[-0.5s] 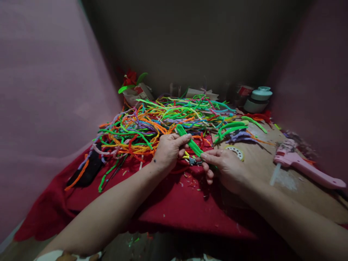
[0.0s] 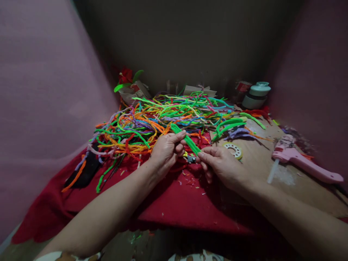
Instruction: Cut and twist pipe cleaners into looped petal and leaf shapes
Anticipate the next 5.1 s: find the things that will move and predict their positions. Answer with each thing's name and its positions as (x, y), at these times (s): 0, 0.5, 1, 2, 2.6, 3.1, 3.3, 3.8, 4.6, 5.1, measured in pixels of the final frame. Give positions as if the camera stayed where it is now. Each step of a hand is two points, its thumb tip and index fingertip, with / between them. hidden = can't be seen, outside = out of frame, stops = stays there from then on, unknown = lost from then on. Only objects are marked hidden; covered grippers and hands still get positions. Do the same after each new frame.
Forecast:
folded green pipe cleaner leaf: (189, 142) (192, 145) (190, 143) hidden hidden (201, 147) (200, 149) (205, 151) (198, 150) (194, 150)
left hand: (187, 132)/(188, 136) (193, 136)/(188, 148) (190, 134)/(184, 141) (200, 160)/(202, 160) (199, 157)/(200, 162) (195, 150)/(197, 151) (195, 151)/(197, 153) (198, 153)/(201, 155) (195, 154)/(190, 160) (191, 148)/(195, 144)
right hand: (197, 155)/(200, 164) (193, 156)/(190, 166) (196, 156)/(196, 163) (198, 161)/(209, 171) (199, 156)/(198, 158) (206, 151)/(206, 154) (205, 151)/(206, 151) (201, 152)/(202, 154) (205, 151)/(200, 156) (196, 153)/(199, 160)

